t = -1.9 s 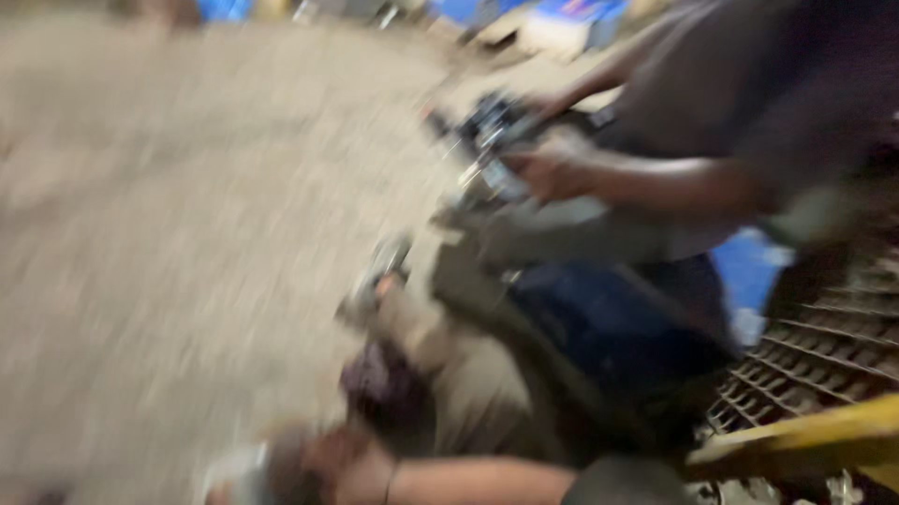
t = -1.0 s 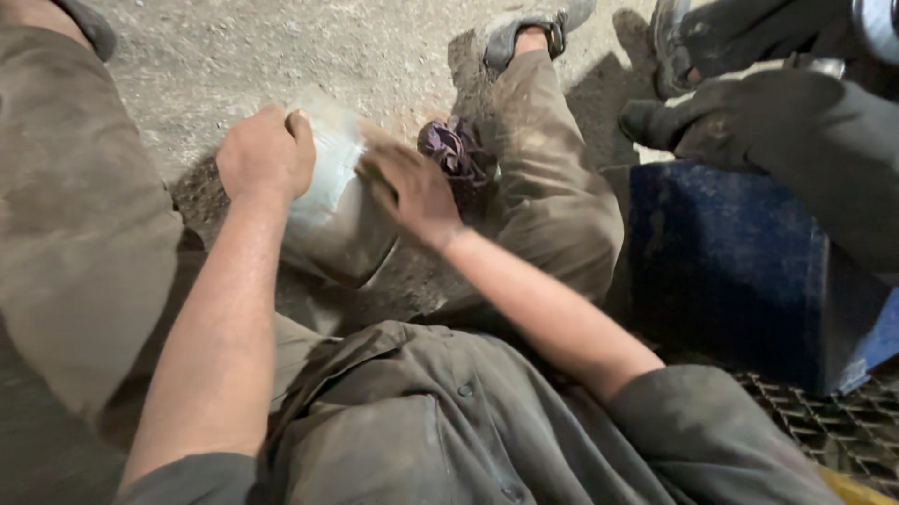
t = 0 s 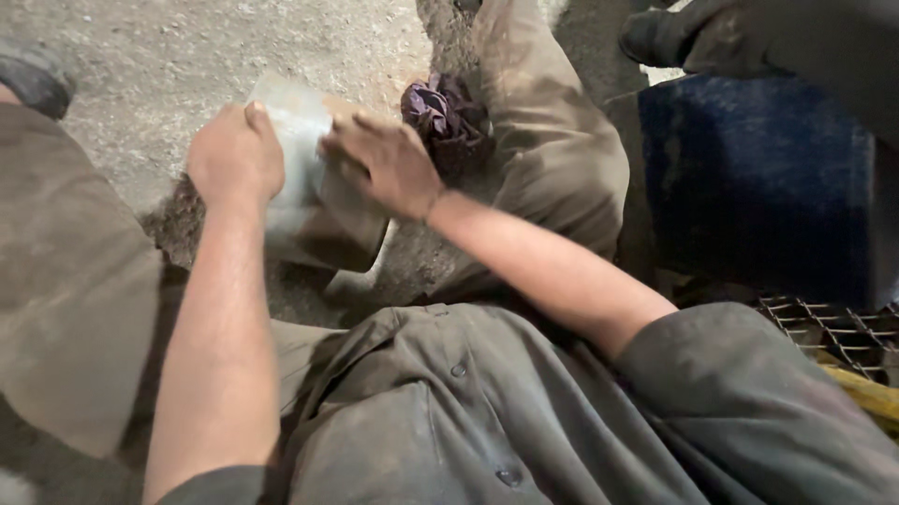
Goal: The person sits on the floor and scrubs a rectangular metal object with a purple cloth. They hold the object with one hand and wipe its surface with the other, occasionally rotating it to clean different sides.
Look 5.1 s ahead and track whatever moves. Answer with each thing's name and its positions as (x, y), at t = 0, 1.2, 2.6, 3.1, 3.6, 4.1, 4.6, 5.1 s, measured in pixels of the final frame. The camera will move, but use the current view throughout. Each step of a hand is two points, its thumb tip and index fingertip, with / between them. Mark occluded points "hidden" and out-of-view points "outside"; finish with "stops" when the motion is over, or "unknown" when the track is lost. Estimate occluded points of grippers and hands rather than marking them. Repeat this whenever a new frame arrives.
folded brown sandpaper: (341, 143) (368, 201) (348, 119) (344, 112) (346, 110) (351, 120) (345, 132) (337, 137)
right hand: (347, 177)/(327, 142) (365, 217)/(347, 200) (363, 150)/(336, 119) (358, 131)/(332, 112) (350, 141)/(338, 117) (355, 155)/(343, 128) (350, 150)/(337, 137) (322, 195)/(330, 123)

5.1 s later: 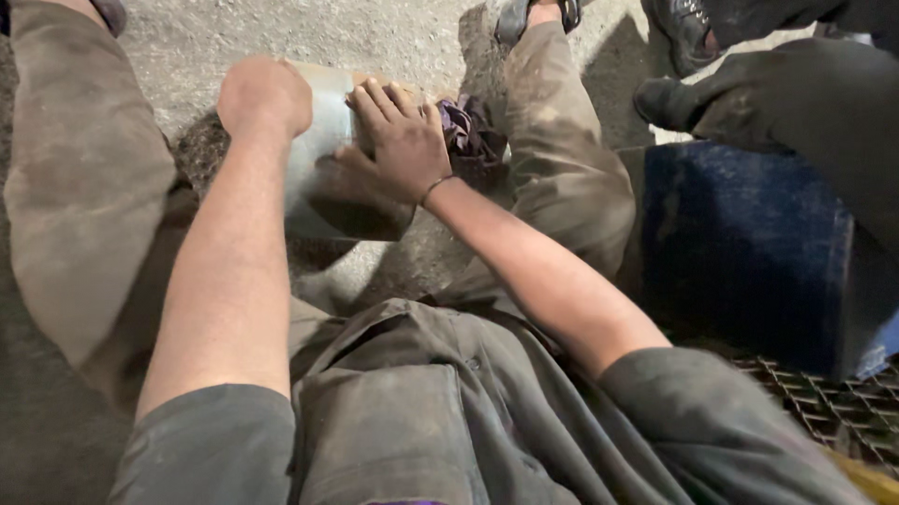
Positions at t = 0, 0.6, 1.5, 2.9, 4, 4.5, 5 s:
folded brown sandpaper: (365, 109) hidden hidden hidden (414, 149) (405, 145) (410, 118)
right hand: (339, 162)/(361, 94) (345, 194)/(357, 118) (349, 148)/(362, 76) (372, 184)/(386, 104) (379, 241)/(383, 154) (381, 235)/(390, 146) (387, 200)/(408, 118)

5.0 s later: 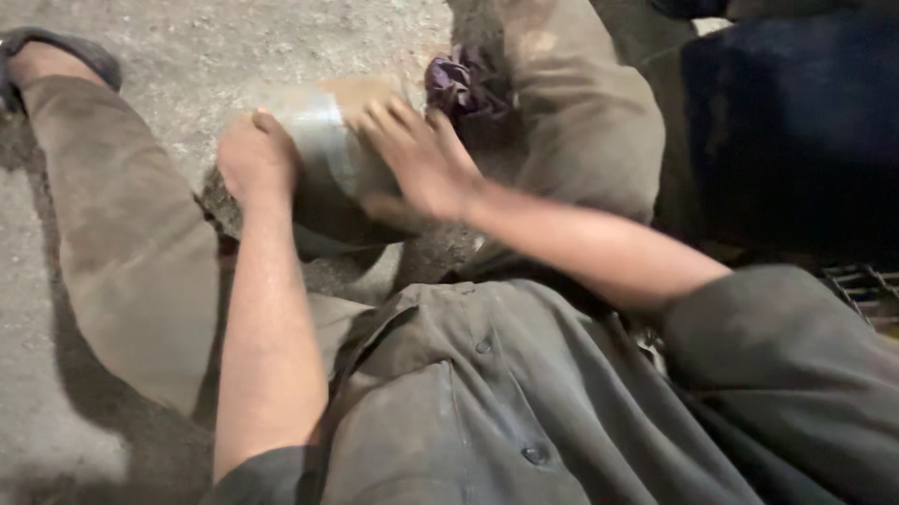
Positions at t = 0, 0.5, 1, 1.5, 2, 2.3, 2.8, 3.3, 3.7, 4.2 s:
rusty metal cylinder: (343, 166) (341, 159) (336, 166) (335, 166) (331, 161) (327, 157) (328, 172) (335, 175) stops
folded brown sandpaper: (370, 120) (367, 91) (346, 92) (365, 95) (347, 86) (369, 135) (363, 164) (363, 159) (316, 103) (322, 111)
left hand: (261, 107)/(263, 126) (256, 115)/(260, 135) (260, 137)/(262, 152) (246, 128)/(254, 146) (247, 115)/(254, 135) (243, 119)/(253, 136) (248, 129)/(255, 146) (251, 133)/(258, 149) (253, 142)/(257, 158) (254, 141)/(257, 159)
right hand: (373, 207)/(367, 120) (355, 146)/(364, 81) (335, 112)/(367, 90) (346, 144)/(365, 86) (331, 152)/(345, 81) (379, 237)/(357, 145) (374, 254)/(350, 165) (367, 244)/(346, 157) (321, 185)/(308, 105) (312, 169)/(310, 99)

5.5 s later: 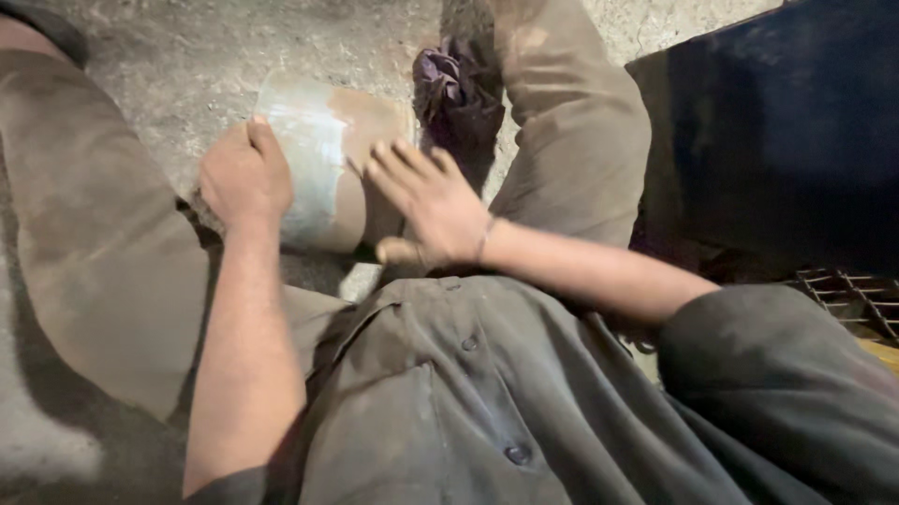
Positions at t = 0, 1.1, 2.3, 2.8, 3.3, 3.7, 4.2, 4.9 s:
folded brown sandpaper: (388, 163) (385, 175) (385, 111) outside (359, 114) outside (370, 118) (348, 106)
left hand: (265, 121)/(264, 144) (255, 106)/(257, 126) (257, 110)/(260, 129) (267, 124)/(269, 148) (279, 121)/(272, 142) (275, 122)/(271, 145) (259, 122)/(257, 130) (263, 126)/(261, 137)
right hand: (381, 248)/(375, 158) (386, 258)/(378, 172) (361, 182)/(376, 108) outside (369, 146)/(371, 103) (445, 30)/(435, 11) (383, 144)/(378, 116) (359, 167)/(367, 123)

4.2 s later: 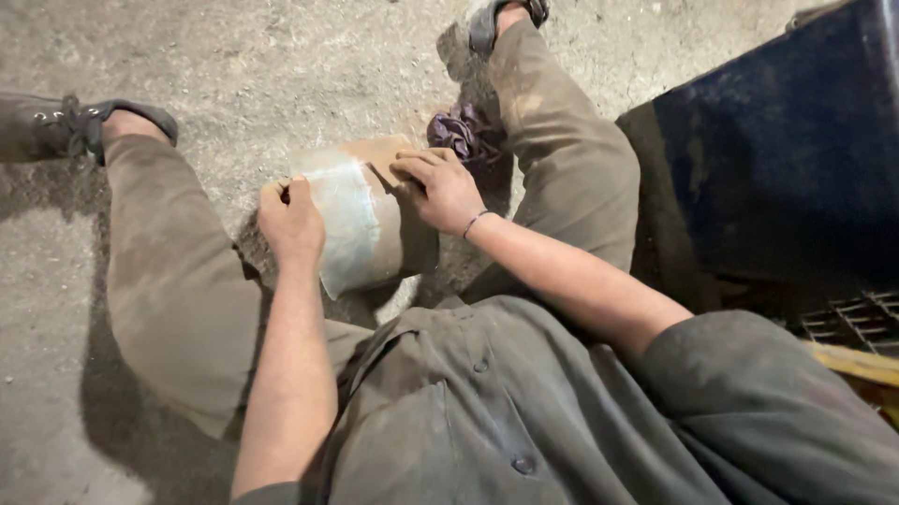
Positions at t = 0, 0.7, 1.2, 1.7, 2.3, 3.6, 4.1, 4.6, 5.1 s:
folded brown sandpaper: (391, 166) (372, 156) (380, 115) (372, 154) (348, 169) (323, 192) (310, 183) (331, 180) (365, 205)
left hand: (298, 177)/(296, 185) (302, 180)/(299, 191) (307, 180)/(302, 193) (308, 181)/(301, 195) (362, 164)/(344, 156) (298, 180)/(303, 184) (279, 183)/(281, 164) (313, 186)/(313, 171) (293, 192)/(333, 192)
right hand: (402, 186)/(397, 164) (382, 206)/(388, 170) (385, 95)/(392, 114) (380, 198)/(381, 163) (373, 151)/(368, 166) (395, 114)/(393, 110) (415, 172)/(420, 131) (356, 183)/(342, 153) (420, 222)/(378, 174)

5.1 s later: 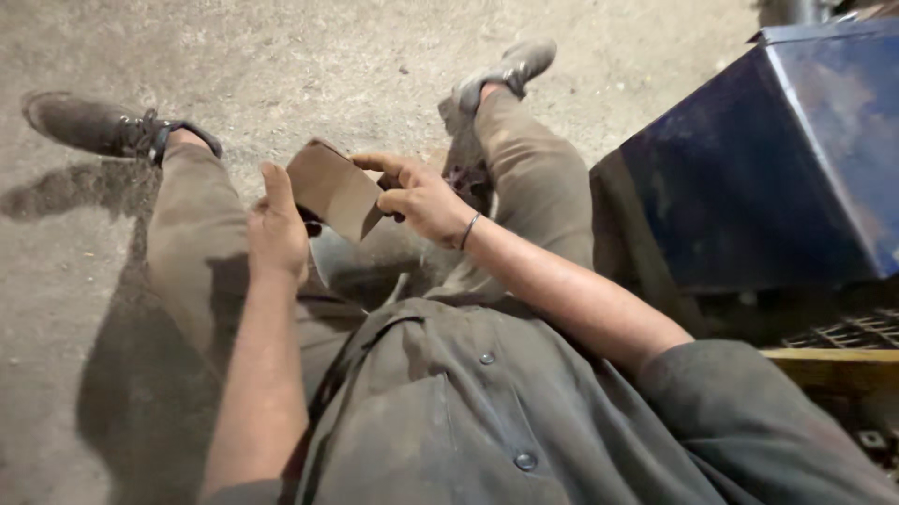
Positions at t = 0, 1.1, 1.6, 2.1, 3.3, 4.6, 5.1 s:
folded brown sandpaper: (337, 188) (338, 50) (423, 202) (530, 77) (329, 172) (360, 155) (360, 158)
left hand: (272, 164)/(314, 181) (273, 105)/(265, 101) (265, 107)/(266, 125) (239, 159)/(245, 157) (298, 175)/(308, 162) (327, 141)/(350, 146) (346, 162)/(315, 137)
right hand: (383, 205)/(350, 160) (373, 54)/(364, 34) (463, 146)/(456, 148) (434, 111)/(431, 118) (345, 159)/(341, 150) (380, 169)/(369, 157) (366, 145)/(344, 158)

